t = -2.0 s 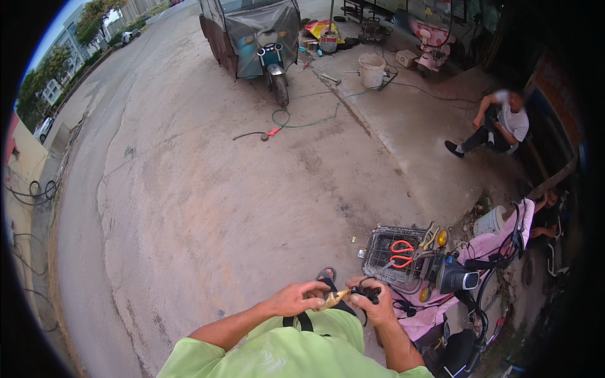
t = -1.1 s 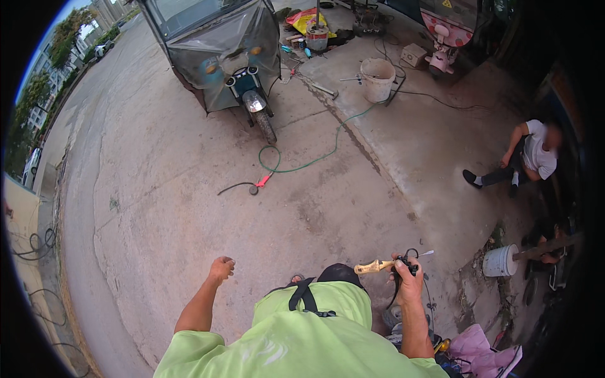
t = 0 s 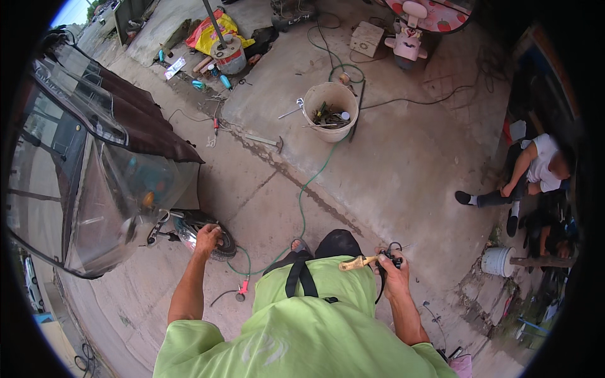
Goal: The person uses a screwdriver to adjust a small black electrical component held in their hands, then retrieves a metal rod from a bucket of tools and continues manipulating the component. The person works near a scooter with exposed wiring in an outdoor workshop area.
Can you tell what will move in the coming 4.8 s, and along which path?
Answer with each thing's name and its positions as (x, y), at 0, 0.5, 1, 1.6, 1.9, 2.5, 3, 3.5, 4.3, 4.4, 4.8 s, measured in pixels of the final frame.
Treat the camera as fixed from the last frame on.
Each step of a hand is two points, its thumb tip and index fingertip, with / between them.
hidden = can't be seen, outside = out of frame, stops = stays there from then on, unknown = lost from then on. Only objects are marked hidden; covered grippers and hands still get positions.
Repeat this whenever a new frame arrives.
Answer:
black brake lever assembly with wire: (390, 261) (378, 153) (366, 136) (360, 161) (359, 165) (358, 164) (359, 163) (359, 162) (360, 160) (359, 161) (356, 163)
large yellow-and-black handled screwdriver: (362, 262) (356, 158) (349, 137) (347, 162) stops
left hand: (220, 231)/(221, 230) (245, 219)/(245, 222) (263, 142)/(262, 148) (323, 131)/(320, 132) (330, 128)/(324, 126) (336, 133)/(335, 131) (337, 133)/(336, 132) (340, 129)/(341, 125) (340, 131)/(338, 130) (341, 129)/(337, 127) (331, 108)/(327, 106)
right hand: (380, 255)/(379, 250) (368, 150)/(367, 152) (359, 133)/(359, 135) (352, 159)/(354, 161) stops

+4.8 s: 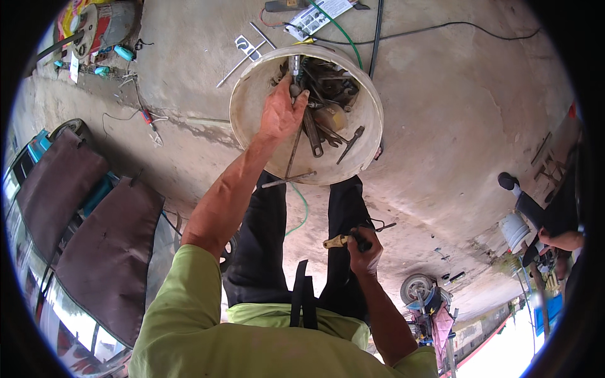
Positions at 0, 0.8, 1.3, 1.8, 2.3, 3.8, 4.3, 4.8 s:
black brake lever assembly with wire: (360, 241) outside outside outside outside outside hidden hidden
large yellow-and-black handled screwdriver: (343, 240) outside outside outside outside outside outside hidden
long screwdriver with brown and red handle: (296, 87) outside hidden hidden hidden hidden hidden hidden
left hand: (304, 96)/(294, 80) outside unknown
right hand: (350, 239)/(357, 230) outside outside outside outside unknown

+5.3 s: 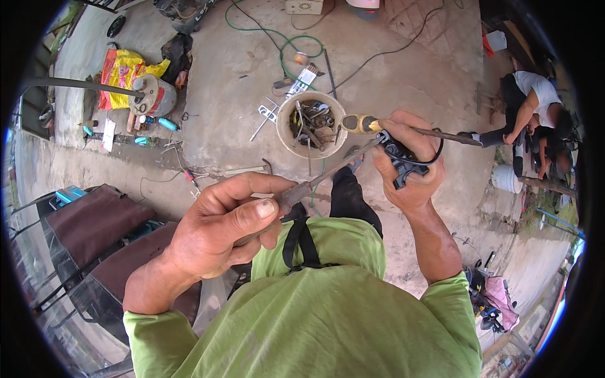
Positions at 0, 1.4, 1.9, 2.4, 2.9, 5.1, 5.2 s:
black brake lever assembly with wire: (403, 161) (418, 180) (429, 183) (403, 192) (393, 193) (388, 200) (390, 197)
large yellow-and-black handled screwdriver: (375, 125) (379, 175) (412, 139) (372, 199) (369, 173) (362, 198) (364, 196)
long screwdriver with brown and red handle: (288, 197) (327, 200) (334, 214) (321, 217) (306, 225) (296, 232) (296, 216)
left hand: (269, 207)/(293, 188) (268, 239)/(300, 195) (313, 227)/(332, 202) (291, 242)/(314, 214) (302, 240)/(313, 212) (285, 251)/(298, 223) (283, 238)/(295, 210)
right hand: (371, 147)/(387, 122) (391, 189)/(393, 162) (399, 166)/(423, 148) (381, 201)/(382, 180) (375, 192)/(377, 170) (370, 206)/(373, 188) (372, 202)/(374, 184)

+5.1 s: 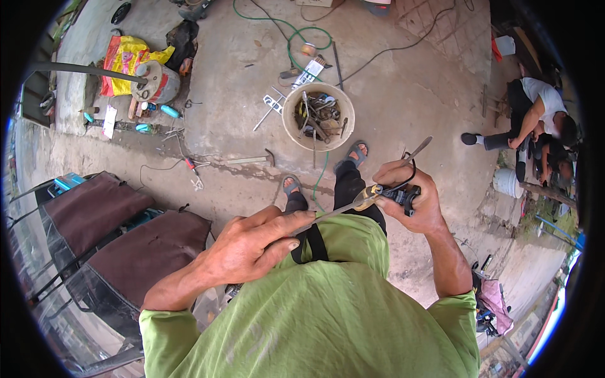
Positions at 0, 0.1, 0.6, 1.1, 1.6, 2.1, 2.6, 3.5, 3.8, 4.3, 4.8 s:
black brake lever assembly with wire: (399, 196) (401, 193) (416, 183) (422, 186) (428, 150) (419, 177) (403, 220) (384, 201) (376, 177) (368, 178) (354, 196)
large yellow-and-black handled screwdriver: (372, 193) (375, 190) (395, 183) (407, 185) (411, 155) (390, 185) (377, 192) (362, 163) (351, 221) (333, 190) (327, 189)
long screwdriver with brown and red handle: (304, 225) (305, 208) (311, 126) hidden hidden hidden hidden hidden hidden hidden hidden
dark driver with ribbed grey handle: hidden hidden hidden (339, 125) (355, 96) (363, 122) (320, 179) (262, 176) (260, 166) (238, 158) (249, 177)
left hand: (292, 245)/(307, 216) (290, 231)/(304, 202) (317, 137)/(316, 135) (342, 129)/(338, 125) (358, 89)/(349, 81) (378, 132)/(354, 89) (348, 202)/(318, 154) (298, 186)/(254, 151) (288, 174)/(251, 145) (262, 167)/(230, 138) (279, 187)/(246, 161)
right hand: (380, 201)/(384, 182) (382, 197)/(386, 179) (401, 189)/(404, 173) (408, 190)/(411, 179) (417, 152)/(414, 144) (397, 187)/(396, 163) (377, 214)/(386, 185) (356, 200)/(365, 161) (347, 202)/(346, 179) (336, 195)/(338, 166) (335, 202)/(332, 174)

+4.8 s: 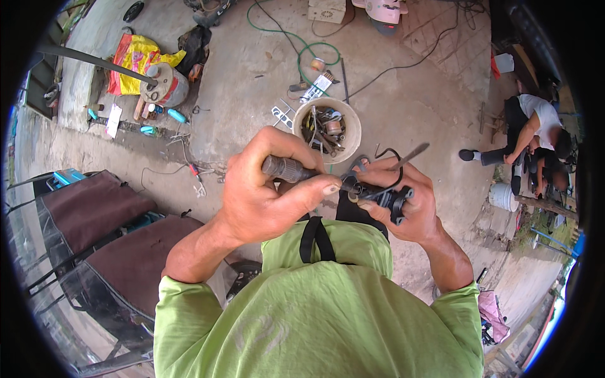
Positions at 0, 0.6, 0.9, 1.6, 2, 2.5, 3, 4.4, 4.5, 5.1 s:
black brake lever assembly with wire: (381, 198) (342, 228) (344, 218) (365, 187) (363, 188) (388, 179) (389, 181) (388, 183) (388, 183) (381, 174)
large yellow-and-black handled screwdriver: (357, 192) hidden hidden hidden (372, 204) (379, 194) (382, 193) (377, 197) (377, 197) (370, 188)
dark driver with ribbed grey handle: (302, 175) (298, 217) (304, 204) (333, 172) (333, 173) (320, 137) (312, 142) hidden hidden hidden
left hand: (326, 186)/(301, 160) (313, 220)/(296, 206) (318, 208)/(303, 197) (339, 168)/(329, 170) (342, 172)/(332, 172) (321, 134)/(315, 129) (324, 151)/(318, 146) (336, 143)/(336, 144) (338, 139)/(338, 140) (328, 112)/(333, 111)
right hand: (363, 204)/(363, 178) (339, 234)/(333, 219) (338, 226)/(334, 213) (363, 189)/(360, 179) (359, 196)/(359, 195) (384, 177)/(380, 182) (385, 178)/(383, 185) (384, 181)/(381, 187) (383, 181)/(381, 187) (377, 173)/(373, 175)

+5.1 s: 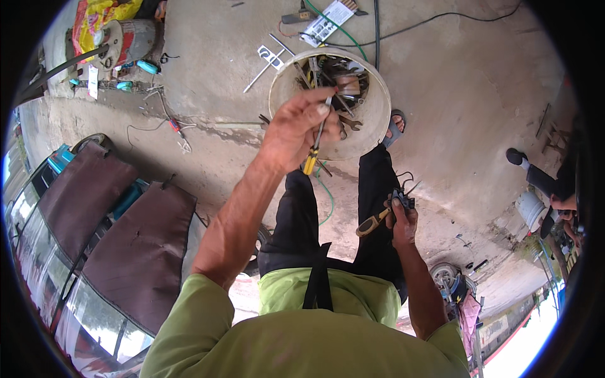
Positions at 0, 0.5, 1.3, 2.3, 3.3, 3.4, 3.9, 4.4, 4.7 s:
black brake lever assembly with wire: (401, 201) (386, 354) outside outside outside outside (297, 351) (302, 342) (315, 335)
large yellow-and-black handled screwdriver: (376, 220) (335, 347) outside outside outside hidden hidden hidden hidden
small thin yellow-handled screwdriver: (316, 145) (254, 275) outside outside outside outside (244, 350) (246, 346) (260, 342)
left hand: (320, 106)/(333, 100) (259, 275)/(269, 271) outside outside outside outside/(216, 375) (241, 359)/(242, 353) (244, 354)/(244, 352) (257, 349)/(257, 350)
right hand: (395, 200)/(389, 197) (349, 361)/(360, 335) outside outside (316, 377)/outside (311, 371)/outside (311, 344)/(290, 352) (315, 329)/(293, 341) (324, 326)/(307, 331)

